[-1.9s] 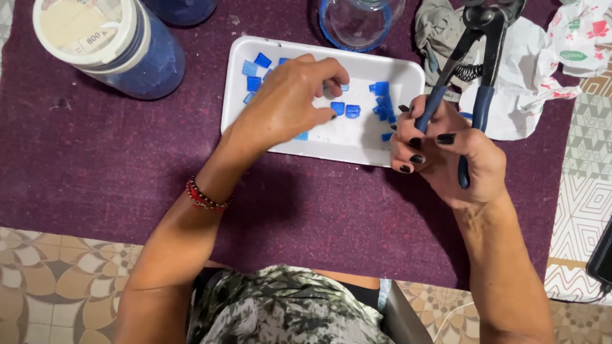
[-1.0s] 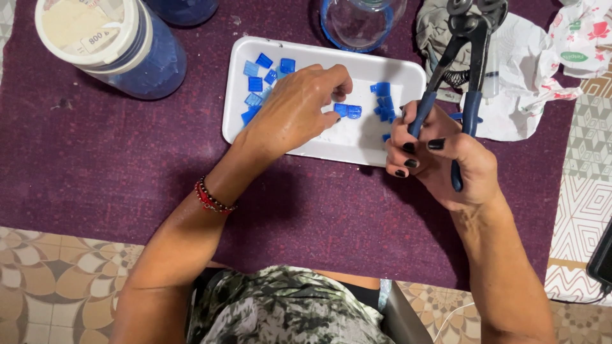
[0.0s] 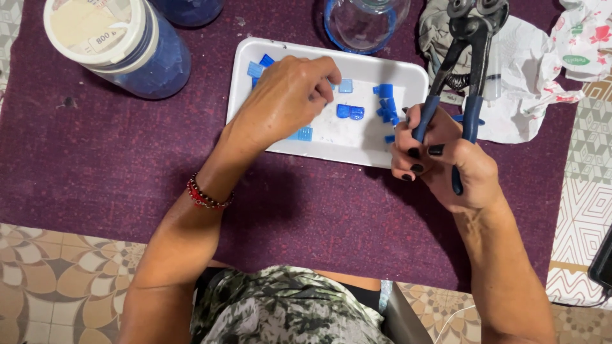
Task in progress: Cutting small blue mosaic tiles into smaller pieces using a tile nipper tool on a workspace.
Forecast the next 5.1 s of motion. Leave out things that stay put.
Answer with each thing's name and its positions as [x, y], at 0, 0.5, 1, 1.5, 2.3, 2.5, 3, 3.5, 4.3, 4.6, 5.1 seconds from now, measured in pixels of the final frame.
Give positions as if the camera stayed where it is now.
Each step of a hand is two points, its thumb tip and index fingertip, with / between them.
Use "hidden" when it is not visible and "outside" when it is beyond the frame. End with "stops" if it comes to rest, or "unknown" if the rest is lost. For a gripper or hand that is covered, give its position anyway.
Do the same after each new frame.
black wheeled tile nipper with blue handles: [461, 76] [462, 76] [457, 80] [434, 90] [369, 126] stops
rounded blue mosaic tile: [358, 113] [358, 113] [356, 116] [360, 74] [354, 75] stops
left hand: [315, 94]/[334, 85] [331, 91]/[342, 74] [358, 123]/[356, 113] [358, 84]/[365, 69] [352, 73]/[352, 64] [351, 72]/[352, 63] [348, 74]/[351, 65] [351, 72]/[353, 64] stops
right hand: [436, 160]/[418, 132] [437, 159]/[417, 129] [430, 161]/[414, 131] [425, 164]/[398, 139] [372, 201]/[335, 168] [370, 203]/[335, 169] [368, 194]/[341, 169] [366, 196]/[340, 168] [368, 197]/[335, 169] [369, 195]/[338, 169] [371, 193]/[335, 167]

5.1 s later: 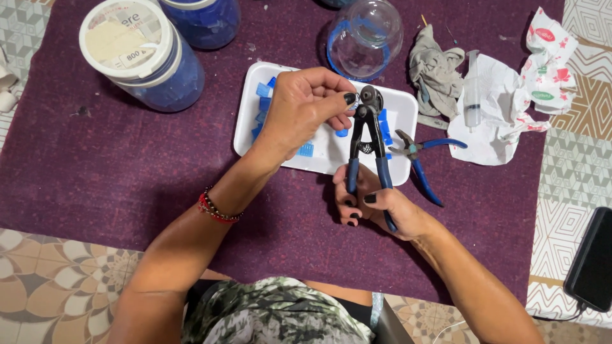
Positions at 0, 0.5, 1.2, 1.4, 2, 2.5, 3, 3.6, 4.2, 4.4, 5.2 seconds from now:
black wheeled tile nipper with blue handles: [367, 144] [365, 146] [392, 128] [384, 133] [412, 118] [436, 113] [440, 111] [437, 113] [425, 117] [418, 115] [443, 117]
rounded blue mosaic tile: [354, 103] [353, 105] [356, 91] [355, 91] [356, 114] [359, 136] [355, 129] stops
left hand: [352, 96]/[354, 90] [353, 98]/[353, 92] [352, 102]/[338, 66] [354, 101]/[349, 80] [351, 118]/[364, 103] [351, 142]/[356, 135] [351, 142]/[372, 106] [337, 143]/[361, 100] [331, 139]/[355, 107] [330, 127]/[358, 95] [314, 118]/[326, 102]
right hand: [367, 206]/[333, 182] [361, 206]/[335, 183] [384, 184]/[370, 173] [380, 190]/[364, 176] [400, 180]/[375, 161] [418, 179]/[396, 155] [420, 179]/[399, 153] [417, 181]/[396, 154] [408, 184]/[389, 157] [405, 182]/[386, 158] [410, 182]/[407, 154]

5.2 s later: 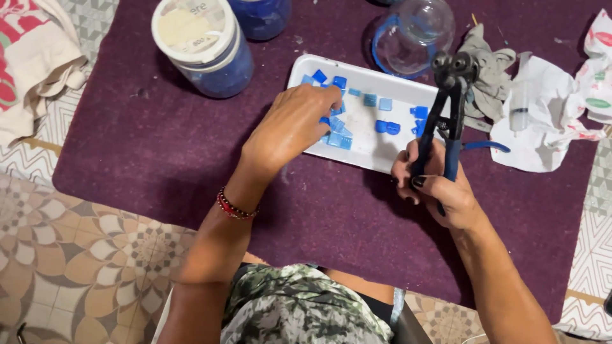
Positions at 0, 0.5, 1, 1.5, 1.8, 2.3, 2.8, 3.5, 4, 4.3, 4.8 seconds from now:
black wheeled tile nipper with blue handles: [446, 122] [409, 121] [413, 122] [408, 126] [406, 126] [400, 131] [392, 135] [367, 150] stops
square dark blue mosaic tile: [326, 119] [352, 112] [357, 102] [354, 101] [350, 99] [341, 97] [349, 100] [347, 109] stops
left hand: [321, 125]/[333, 110] [358, 119]/[368, 85] [348, 117]/[350, 75] [350, 110]/[344, 73] [350, 109]/[345, 77] [340, 99]/[349, 80] [348, 99]/[351, 88] [345, 103]/[345, 98] [343, 107]/[343, 103] stops
right hand: [416, 186]/[412, 158] [386, 184]/[382, 157] [395, 185]/[386, 157] [393, 191]/[381, 163] [391, 193]/[379, 164] [386, 197]/[372, 168] [384, 199]/[368, 173] [373, 211]/[345, 189] stops

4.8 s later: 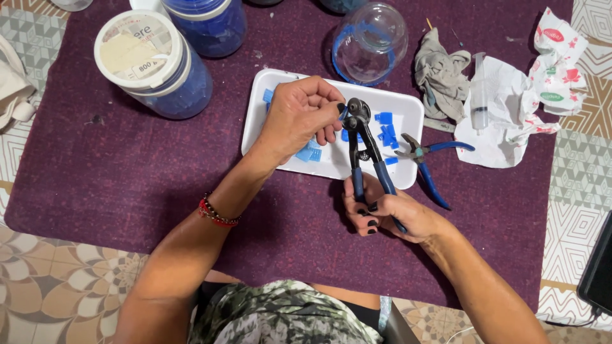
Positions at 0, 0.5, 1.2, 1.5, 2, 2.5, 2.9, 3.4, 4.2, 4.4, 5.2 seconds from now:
right hand: [372, 214]/[342, 195] [369, 210]/[352, 195] [378, 218]/[337, 195] [376, 216]/[334, 191] [383, 212]/[334, 187] [377, 210]/[341, 191] [381, 206]/[338, 190] [381, 213]/[329, 183] [377, 212]/[337, 194] [372, 211]/[344, 201] [375, 212]/[340, 196]

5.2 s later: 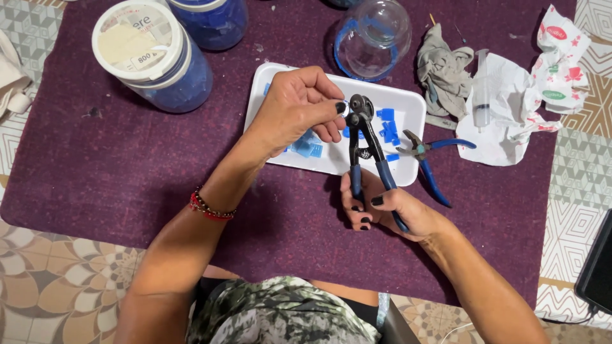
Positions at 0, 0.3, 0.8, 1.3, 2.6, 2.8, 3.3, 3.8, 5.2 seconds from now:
right hand: [377, 208]/[341, 192] [374, 208]/[342, 195] [375, 212]/[341, 193] [376, 216]/[341, 195] [376, 220]/[346, 199] [377, 221]/[345, 200] [374, 221]/[346, 202] [369, 217]/[347, 200] [381, 208]/[350, 188]

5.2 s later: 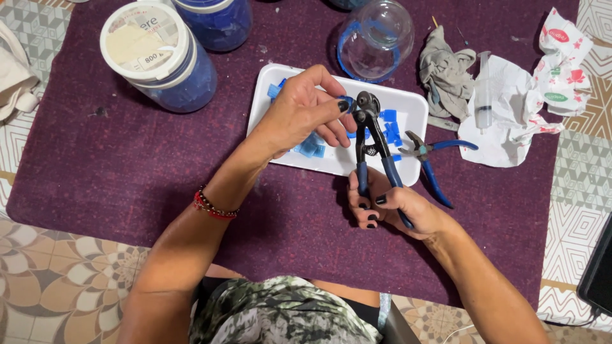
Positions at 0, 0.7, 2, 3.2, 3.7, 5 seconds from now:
square dark blue mosaic tile: [348, 103] [345, 109] [342, 109] [338, 114] [346, 104] [344, 106]
left hand: [348, 106]/[341, 98] [335, 117]/[342, 102] [336, 114]/[345, 102] [335, 114]/[344, 104] [342, 111]/[350, 82] [343, 108]/[346, 98]
right hand: [383, 208]/[352, 188] [383, 212]/[349, 184] [375, 210]/[348, 198] [371, 212]/[359, 209] [381, 203]/[354, 190] [377, 210]/[344, 192]

